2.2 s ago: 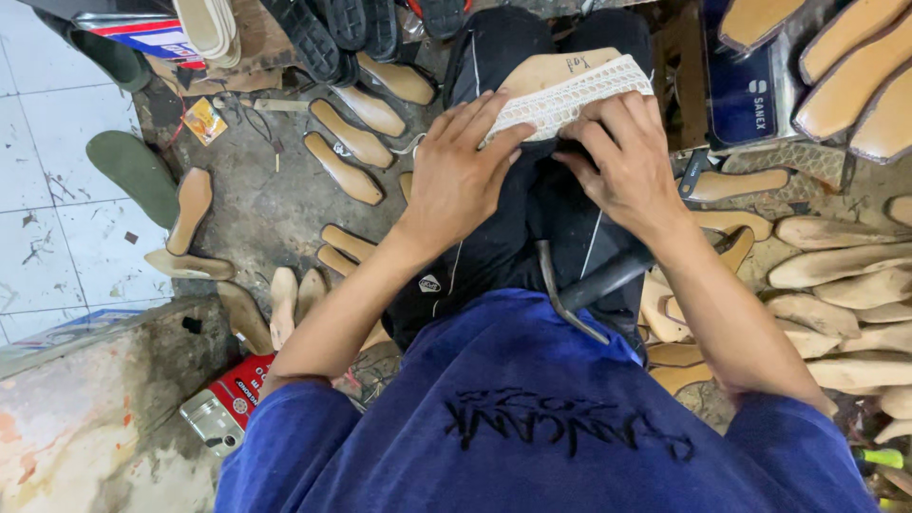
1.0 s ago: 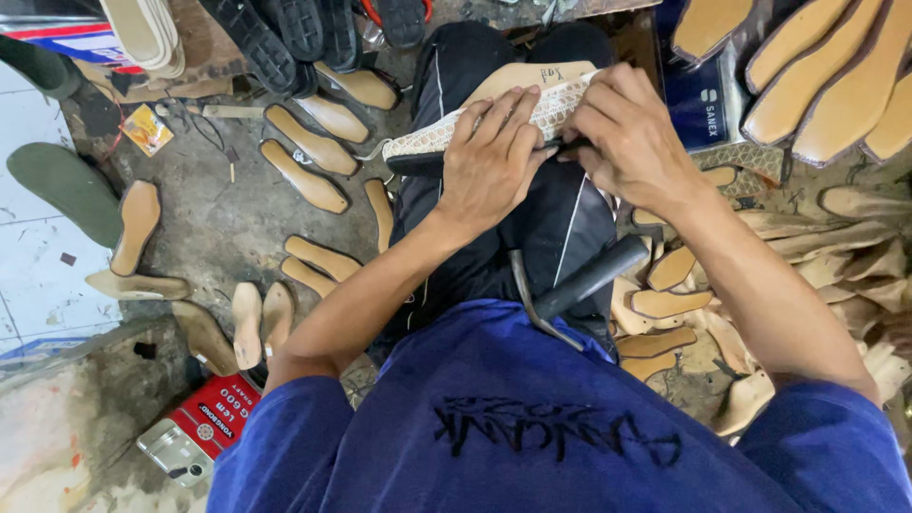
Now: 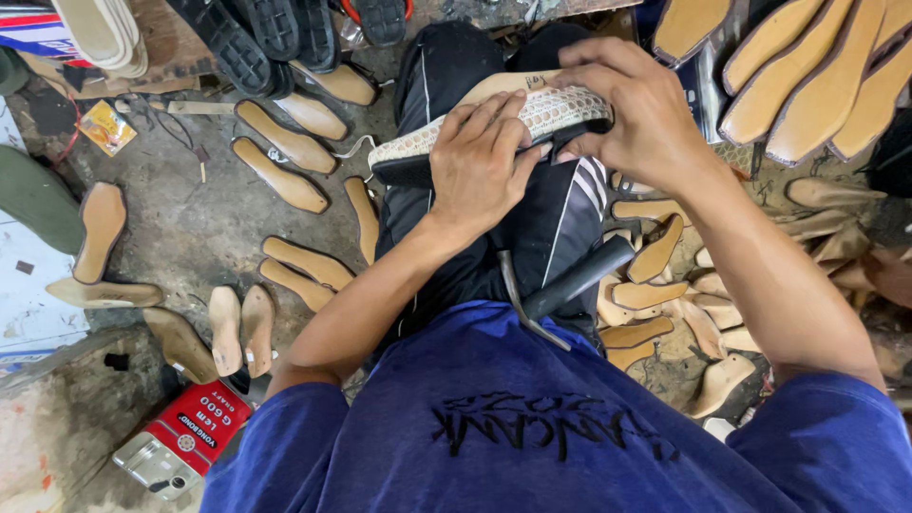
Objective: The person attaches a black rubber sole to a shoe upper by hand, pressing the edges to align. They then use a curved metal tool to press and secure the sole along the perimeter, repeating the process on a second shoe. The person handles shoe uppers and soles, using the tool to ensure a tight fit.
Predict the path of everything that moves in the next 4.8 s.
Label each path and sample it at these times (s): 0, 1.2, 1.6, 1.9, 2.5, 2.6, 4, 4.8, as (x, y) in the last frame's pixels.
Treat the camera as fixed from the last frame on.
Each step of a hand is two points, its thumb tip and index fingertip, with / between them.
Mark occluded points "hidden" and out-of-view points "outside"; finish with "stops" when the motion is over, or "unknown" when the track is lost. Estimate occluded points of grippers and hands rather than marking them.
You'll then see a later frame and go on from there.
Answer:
cream woven shoe with black sole on a wooden last: (506, 125) (503, 125) (504, 119) (493, 126) (485, 126) (482, 131) (492, 81) (437, 123)
left hand: (540, 149)/(519, 131) (500, 160)/(486, 154) (504, 157)/(490, 140) (482, 161)/(470, 121) (465, 155)/(457, 114) (455, 157)/(445, 112) outside outside/(429, 14)
right hand: (567, 156)/(569, 98) (523, 150)/(542, 137) (518, 140)/(537, 108) (505, 159)/(517, 116) (489, 153)/(510, 112) (487, 155)/(509, 115) (555, 138)/(592, 30) (563, 316)/(527, 295)

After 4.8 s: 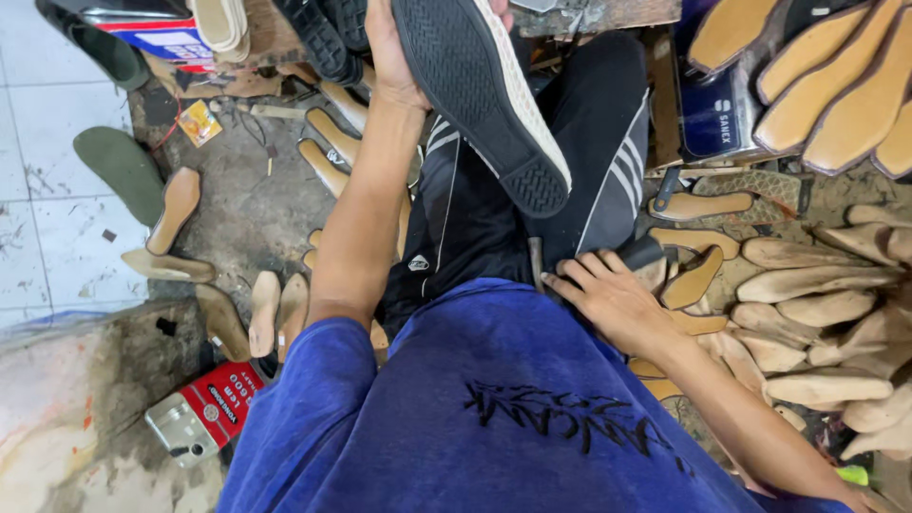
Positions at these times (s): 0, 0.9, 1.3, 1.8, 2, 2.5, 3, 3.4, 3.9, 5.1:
cream woven shoe with black sole on a wooden last: (482, 93) (521, 201) (530, 210) (529, 195) (529, 195) (531, 195) (533, 201) (534, 202) (527, 204) (554, 145)
curved metal cobbler's hammer with black handle: (577, 278) (621, 215) (640, 214) (639, 215) (638, 196) (645, 177) (634, 166) (633, 150) (637, 120) (631, 260)
left hand: outside (532, 74)/(573, 114) (540, 88)/(570, 137) (541, 87)/(570, 136) (541, 89)/(570, 136) (542, 93)/(569, 139) (543, 96)/(570, 143) (544, 95)/(572, 142) (538, 76)/(569, 115) (600, 62)/(622, 124)
right hand: (587, 303)/(552, 279) (591, 188)/(584, 177) (583, 177)/(581, 162) (588, 168)/(587, 159) (587, 151)/(585, 144) (583, 137)/(579, 124) (581, 109)/(579, 108) (576, 103)/(575, 95) (585, 100)/(577, 93) (632, 226)/(633, 197)

